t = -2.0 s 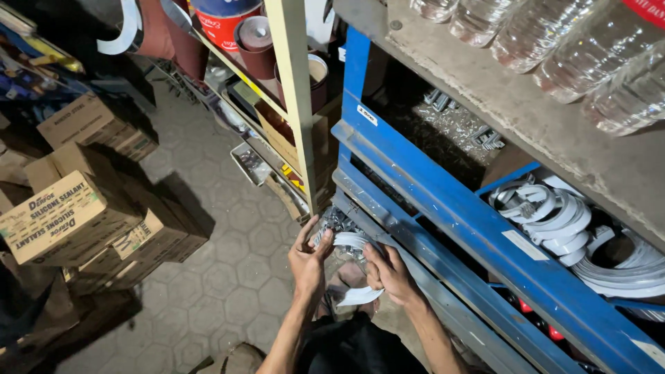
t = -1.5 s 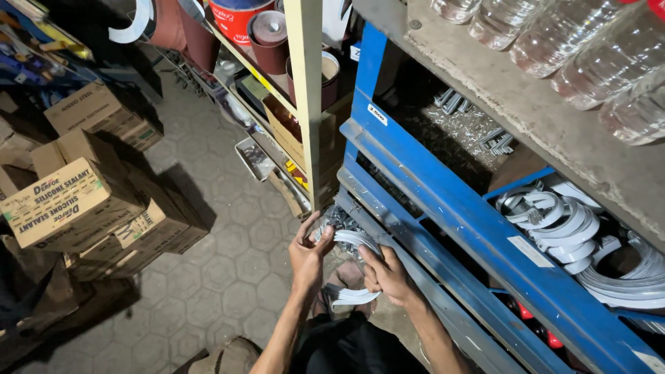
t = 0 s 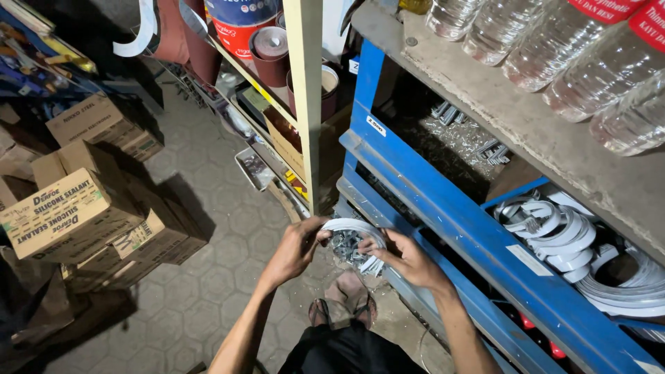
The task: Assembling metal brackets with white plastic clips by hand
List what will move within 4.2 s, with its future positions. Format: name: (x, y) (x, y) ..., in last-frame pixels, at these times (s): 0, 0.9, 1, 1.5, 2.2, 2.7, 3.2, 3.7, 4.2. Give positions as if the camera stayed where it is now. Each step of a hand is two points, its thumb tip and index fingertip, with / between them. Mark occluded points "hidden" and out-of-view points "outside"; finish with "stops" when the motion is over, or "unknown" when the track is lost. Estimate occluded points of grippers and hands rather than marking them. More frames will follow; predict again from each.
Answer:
bundle of large white curved brackets: (353, 226) (363, 213) (366, 201) (370, 178) (378, 182) (440, 152) (475, 158) hidden hidden
left hand: (329, 233)/(336, 227) (327, 219)/(334, 223) (328, 212)/(333, 218) (328, 188)/(337, 187) (344, 201)/(355, 178) (407, 118)/(416, 110) (419, 108)/(424, 104) (443, 118)/(456, 104) (453, 121)/(455, 109)
right hand: (374, 251)/(364, 242) (382, 257)/(370, 228) (382, 252)/(378, 220) (385, 236)/(392, 211) (398, 221)/(391, 214) (466, 175)/(466, 166) (473, 160)/(529, 141) (428, 217)/(430, 202) (426, 219)/(424, 207)

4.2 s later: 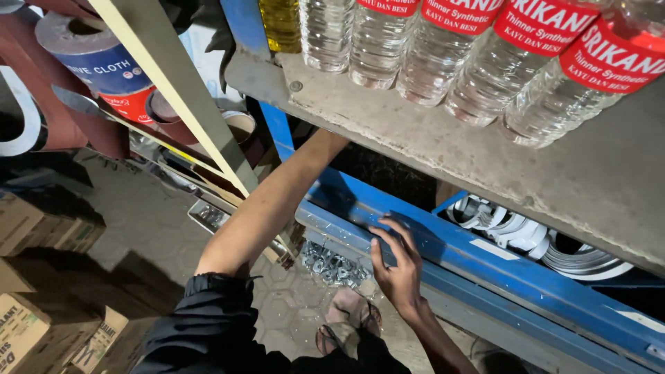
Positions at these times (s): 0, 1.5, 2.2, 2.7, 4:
dirty pinkish-brown rag: (348, 309) (348, 309) (317, 264) (312, 289) (370, 275)
left hand: (372, 130)/(371, 117) (316, 294)/(318, 291) (327, 274)/(312, 259) (316, 292)/(307, 286) (377, 298)/(354, 270)
right hand: (374, 238)/(368, 228) (379, 293)/(380, 286) (343, 275)/(340, 261) (335, 299)/(329, 288) (387, 269)/(385, 263)

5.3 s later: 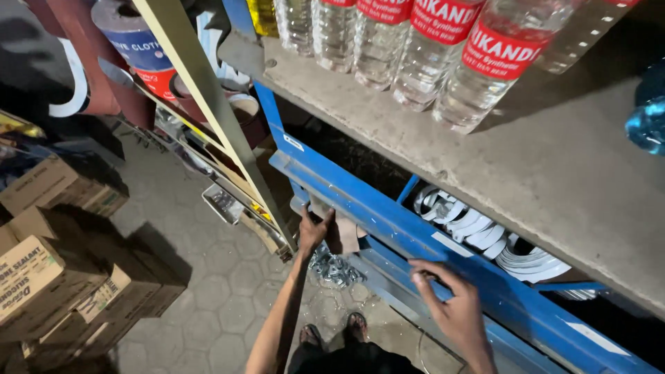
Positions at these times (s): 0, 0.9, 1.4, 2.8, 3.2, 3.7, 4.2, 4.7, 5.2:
left hand: (332, 213)/(309, 202) (311, 273)/(298, 255) (305, 279)/(297, 267) (318, 292)/(315, 285) (325, 291)/(317, 286) (321, 295)/(316, 293) stops
right hand: (416, 282)/(413, 263) (475, 229)/(501, 222) (436, 229)/(435, 206) (315, 296)/(319, 271) (322, 289)/(325, 279) (323, 283)/(323, 276) (325, 287)/(325, 278) (326, 288)/(328, 286) (325, 289)/(328, 289)

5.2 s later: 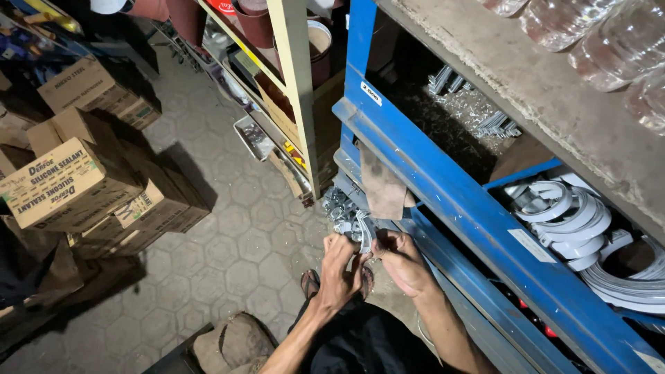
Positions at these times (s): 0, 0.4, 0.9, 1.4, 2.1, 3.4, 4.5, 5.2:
stack of small white curved clamps: (363, 232) (367, 241) (365, 243) (367, 242) (367, 238) (364, 225) (358, 221) (321, 216)
small white curved clamp: (368, 233) (373, 242) (372, 243) (372, 243) (373, 239) (368, 228) (363, 223) (387, 227)
left hand: (368, 254)/(362, 255) (364, 268)/(363, 260) (361, 273)/(363, 262) (377, 263)/(372, 255) (378, 254)/(372, 244) (376, 245)/(370, 236) (369, 243)/(362, 228) (322, 230)/(321, 218)
right hand: (371, 250)/(374, 251) (374, 245)/(374, 229) (371, 244)/(373, 226) (373, 242)/(375, 228) (380, 237)/(378, 224) (371, 238)/(371, 228) (368, 238)/(372, 224) (400, 227)/(401, 220)

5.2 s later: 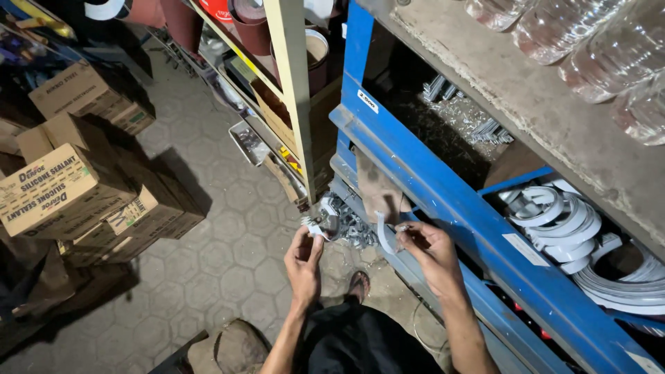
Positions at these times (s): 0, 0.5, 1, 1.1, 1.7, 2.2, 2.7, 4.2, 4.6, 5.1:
stack of small white curved clamps: (318, 225) (314, 239) (316, 242) (320, 241) (331, 238) (403, 158) (444, 186) (449, 193) (449, 191) (414, 232)
small white curved clamp: (383, 236) (386, 229) (399, 238) (405, 236) (407, 234) (402, 250) (399, 250) (290, 215) (297, 216) (334, 184)
left hand: (319, 239)/(317, 227) (318, 251)/(319, 235) (321, 258)/(318, 237) (323, 258)/(322, 237) (336, 257)/(335, 231) (410, 168)/(411, 148) (457, 183)/(433, 164) (296, 228)/(303, 229) (302, 229)/(310, 230) (341, 189)/(353, 188)
right hand: (396, 236)/(397, 229) (400, 217)/(394, 221) (399, 234)/(395, 223) (408, 230)/(398, 222) (405, 248)/(398, 236) (404, 255)/(394, 244) (402, 257)/(391, 257) (384, 217)/(384, 219) (419, 200)/(433, 188) (395, 252)/(404, 247)

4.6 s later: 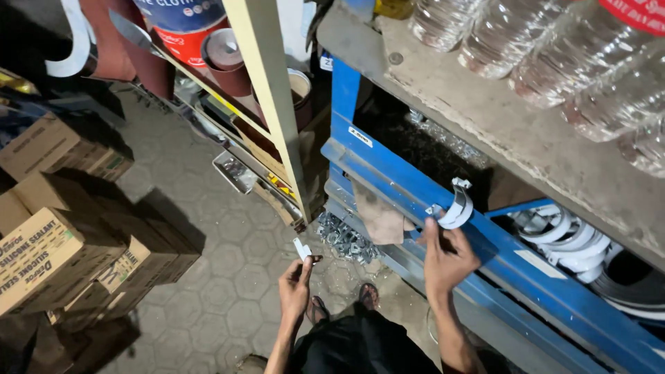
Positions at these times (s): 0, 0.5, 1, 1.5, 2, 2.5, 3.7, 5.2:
dirty pinkish-brown rag: (379, 216) (379, 216) (355, 209) (290, 282) (335, 281) (443, 280) (401, 301) hidden
stack of small white curved clamps: (456, 210) (426, 252) (420, 265) (390, 214) stops
small white curved clamp: (302, 249) (334, 208) (315, 207) (255, 284) (300, 270) (332, 259) (372, 255) (357, 262)
left hand: (310, 262)/(317, 261) (342, 213)/(353, 209) (340, 220)/(328, 217) (283, 292)/(272, 294) (324, 297)/(314, 286) (334, 276)/(343, 270) (378, 277)/(381, 287) (364, 281)/(374, 295)
right hand: (428, 223)/(440, 210) (409, 274)/(418, 268) (411, 290)/(412, 277) (382, 220)/(383, 218) (376, 263)/(365, 256) (451, 282)/(452, 288) (398, 298)/(421, 255) (403, 267)/(402, 255)

